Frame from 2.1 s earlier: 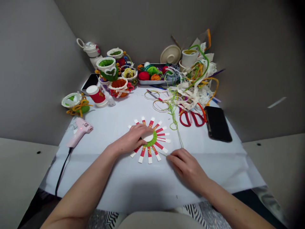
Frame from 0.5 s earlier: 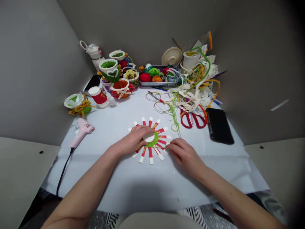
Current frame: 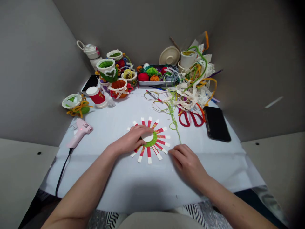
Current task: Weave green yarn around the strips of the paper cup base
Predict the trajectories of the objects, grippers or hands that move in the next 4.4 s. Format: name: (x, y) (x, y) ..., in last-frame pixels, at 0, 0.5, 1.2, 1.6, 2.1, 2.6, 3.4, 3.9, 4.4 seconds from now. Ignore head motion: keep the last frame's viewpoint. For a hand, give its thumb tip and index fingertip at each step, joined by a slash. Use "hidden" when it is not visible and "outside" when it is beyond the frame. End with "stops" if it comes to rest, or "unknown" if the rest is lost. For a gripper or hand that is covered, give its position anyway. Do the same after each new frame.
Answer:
light green yarn: (176, 127) (173, 118) (173, 122) (175, 126) (175, 127) (173, 118) (173, 119) (176, 127) (174, 119)
right hand: (173, 154)/(167, 155) (162, 133)/(162, 136) (165, 139)/(162, 141) (172, 154)/(167, 154) (172, 149)/(169, 150) (163, 133)/(163, 137) (165, 137)/(162, 139) (174, 160)/(168, 161) (166, 135)/(166, 139)

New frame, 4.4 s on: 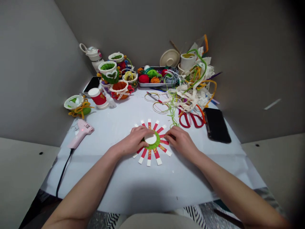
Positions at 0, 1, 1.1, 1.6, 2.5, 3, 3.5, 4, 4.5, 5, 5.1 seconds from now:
light green yarn: (174, 120) (174, 124) (174, 126) (176, 128) (174, 121) (175, 126) (176, 127) (174, 120) (174, 121) (175, 126) (175, 127)
left hand: (147, 143)/(156, 136) (147, 141)/(155, 133) (145, 141)/(156, 134) (146, 141)/(156, 135) (155, 143)/(154, 130) (148, 142)/(157, 133) (147, 143)/(156, 135) (148, 143)/(157, 131) (154, 144)/(155, 126) (145, 141)/(154, 131) (145, 141)/(154, 132)
right hand: (167, 136)/(167, 140) (169, 141)/(164, 143) (171, 145)/(165, 147) (175, 154)/(170, 156) (165, 135)/(165, 138) (174, 147)/(167, 146) (177, 151)/(172, 152) (165, 134)/(163, 138) (165, 134)/(164, 138) (172, 145)/(166, 147) (173, 150)/(167, 151)

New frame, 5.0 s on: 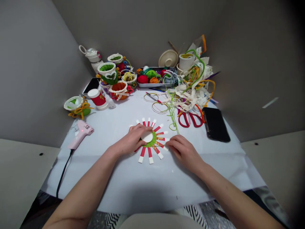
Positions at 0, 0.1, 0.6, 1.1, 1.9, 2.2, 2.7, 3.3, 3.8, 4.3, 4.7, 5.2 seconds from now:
left hand: (145, 141)/(154, 131) (145, 141)/(154, 132) (145, 142)/(153, 133) (144, 143)/(154, 135) (145, 144)/(155, 133) (153, 146)/(154, 133) (144, 140)/(153, 133) (144, 141)/(154, 134) stops
right hand: (171, 145)/(166, 146) (172, 149)/(166, 151) (172, 147)/(170, 150) (174, 160)/(168, 161) (165, 135)/(163, 139) (165, 135)/(163, 138) (170, 150)/(165, 151) (170, 147)/(167, 150) (164, 134)/(163, 138) (164, 139)/(161, 141) (171, 153)/(167, 154) (175, 154)/(171, 155)

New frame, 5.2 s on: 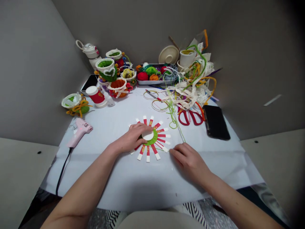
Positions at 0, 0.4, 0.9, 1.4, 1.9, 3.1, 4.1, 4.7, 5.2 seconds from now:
light green yarn: (176, 126) (172, 117) (173, 118) (174, 123) (176, 126) (173, 119) (176, 126) (173, 118) (173, 118)
left hand: (146, 139)/(154, 132) (145, 140)/(154, 132) (153, 142)/(154, 129) (146, 140)/(156, 133) (147, 141)/(155, 133) (151, 143)/(155, 134) (145, 140)/(155, 133) (146, 141)/(155, 134) (154, 144)/(155, 131)
right hand: (175, 152)/(170, 153) (165, 132)/(164, 136) (165, 131)/(163, 135) (171, 147)/(167, 149) (174, 158)/(168, 158) (163, 133)/(163, 137) (174, 155)/(169, 157) (167, 134)/(166, 138) (165, 132)/(164, 136)

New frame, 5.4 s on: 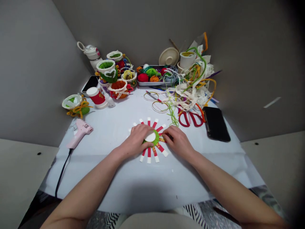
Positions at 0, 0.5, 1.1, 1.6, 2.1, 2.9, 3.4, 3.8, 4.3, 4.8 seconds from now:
light green yarn: (174, 120) (175, 127) (174, 123) (174, 119) (175, 118) (175, 126) (175, 123) (174, 121) (173, 122) (172, 128)
left hand: (152, 143)/(155, 132) (144, 141)/(156, 136) (144, 142)/(156, 136) (149, 144)/(156, 136) (147, 140)/(156, 133) (143, 140)/(154, 137) (145, 141)/(155, 140) (151, 146)/(154, 139) (145, 140)/(153, 137) (142, 140)/(153, 138)
right hand: (165, 134)/(164, 137) (174, 154)/(168, 156) (168, 139)/(167, 142) (163, 134)/(164, 138) (166, 136)/(164, 139) (173, 156)/(173, 162) (170, 140)/(169, 144) (166, 136)/(166, 140) (167, 140)/(165, 143) (166, 157)/(167, 163)

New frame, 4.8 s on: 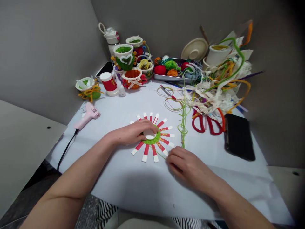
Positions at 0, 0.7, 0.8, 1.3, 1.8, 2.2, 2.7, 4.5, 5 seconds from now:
light green yarn: (183, 129) (184, 124) (185, 124) (185, 124) (183, 128) (183, 126) (184, 121) (183, 121) hidden
left hand: (147, 136)/(159, 136) (152, 141)/(159, 140) (154, 142)/(159, 138) (150, 135)/(158, 134) (150, 134)/(157, 138) (149, 134)/(157, 138) (149, 139)/(161, 145) (149, 139)/(161, 145) (149, 138)/(167, 135)
right hand: (170, 160)/(169, 167) (172, 139)/(170, 143) (172, 139)/(170, 143) (171, 142)/(169, 145) (167, 160)/(167, 166) (172, 149)/(171, 153) (179, 140)/(177, 141) unknown

